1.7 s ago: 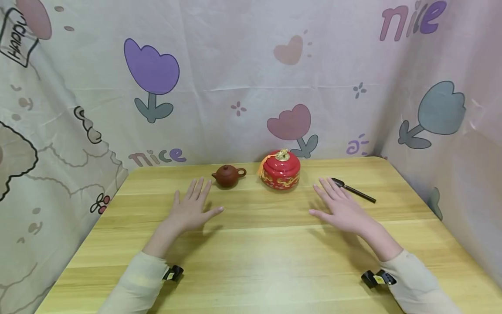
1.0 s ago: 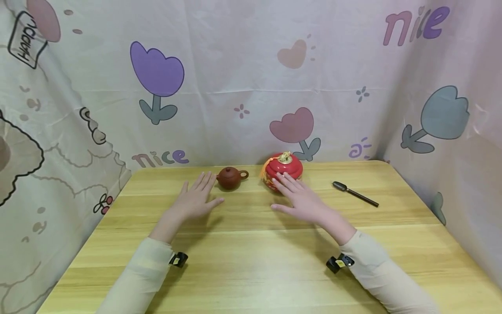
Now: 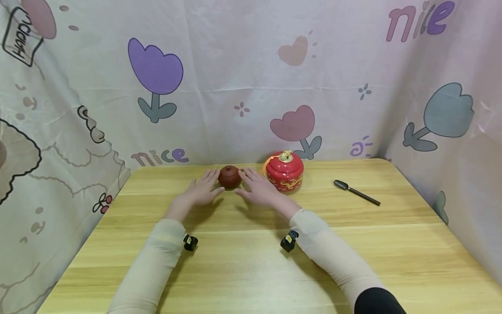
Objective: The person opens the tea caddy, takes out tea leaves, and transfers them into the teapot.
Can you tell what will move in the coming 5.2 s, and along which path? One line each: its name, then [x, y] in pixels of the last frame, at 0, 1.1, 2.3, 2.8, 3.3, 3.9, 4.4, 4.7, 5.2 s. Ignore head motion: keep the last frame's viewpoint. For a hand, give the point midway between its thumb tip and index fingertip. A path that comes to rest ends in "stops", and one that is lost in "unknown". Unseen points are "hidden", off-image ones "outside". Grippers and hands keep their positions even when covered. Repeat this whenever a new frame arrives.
brown clay teapot: [229, 179] [229, 181] [238, 194] [244, 199] [257, 207] [272, 212] [280, 216] stops
brown clay teapot lid: [229, 170] [229, 173] [237, 184] [244, 190] [257, 197] [272, 203] [280, 206] stops
right hand: [231, 181] [227, 180] [237, 195] [245, 203] [259, 211] [276, 218] [284, 222] [286, 217] [285, 203]

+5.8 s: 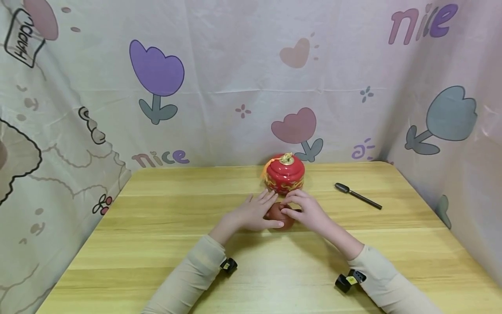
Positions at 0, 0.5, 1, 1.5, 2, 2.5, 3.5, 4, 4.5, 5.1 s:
brown clay teapot lid: [281, 210] [281, 209] [281, 208] [283, 207] [291, 206] [302, 207] [323, 215] [324, 219] stops
right hand: [277, 210] [277, 209] [279, 207] [282, 205] [290, 204] [301, 206] [323, 214] [323, 217] stops

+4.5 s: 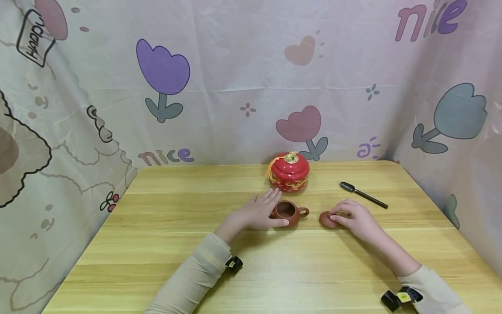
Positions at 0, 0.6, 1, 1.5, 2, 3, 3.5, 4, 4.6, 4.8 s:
right hand: [327, 218] [329, 219] [330, 217] [334, 210] [338, 198] [309, 167] [299, 166] unknown

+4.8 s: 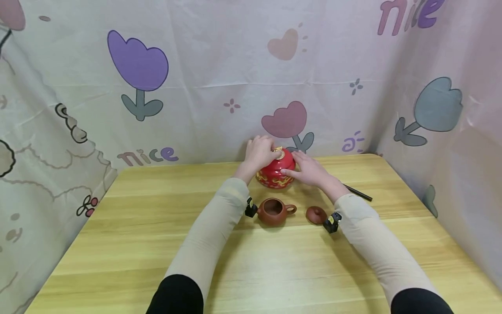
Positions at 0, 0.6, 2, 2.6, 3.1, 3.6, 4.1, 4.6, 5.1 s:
red tea caddy lid with gold tassel: [278, 157] [275, 153] [245, 154] [238, 168] [232, 175] [230, 181] stops
left hand: [273, 153] [268, 149] [236, 149] [229, 164] [225, 171] [222, 176] [222, 180] [223, 180] [227, 170]

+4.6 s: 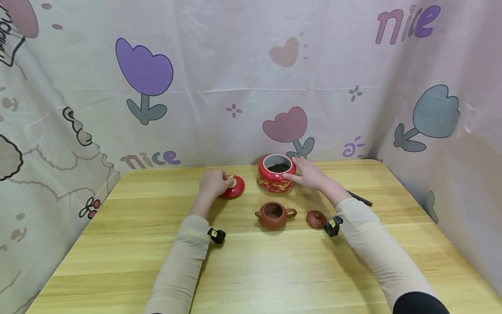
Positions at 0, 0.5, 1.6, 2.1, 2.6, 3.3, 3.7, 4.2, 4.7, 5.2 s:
black long-handled tea scoop: [355, 195] [355, 195] [355, 195] [355, 195] [355, 195] [353, 193] [353, 192] [353, 191] [353, 186] [333, 166]
left hand: [224, 183] [228, 174] [258, 164] unknown
right hand: [285, 167] [290, 167] [356, 180] [366, 186] [366, 196] [367, 207] [369, 206] [370, 202] [373, 194] [357, 174]

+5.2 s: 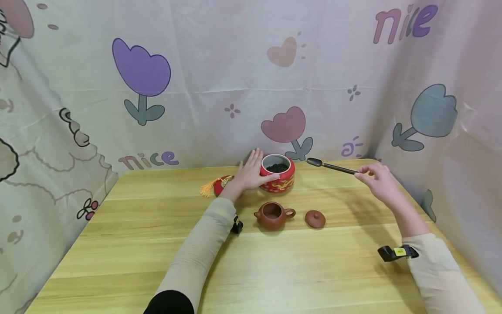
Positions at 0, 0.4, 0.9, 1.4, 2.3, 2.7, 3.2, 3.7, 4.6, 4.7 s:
black long-handled tea scoop: [332, 167] [313, 158] [296, 162] [291, 159] [285, 166] [285, 164] [287, 163] [292, 162] [299, 164] [300, 164]
right hand: [355, 174] [337, 164] [316, 163] [301, 156] [289, 162] [290, 161] [297, 160] [309, 160] [322, 162] [323, 163]

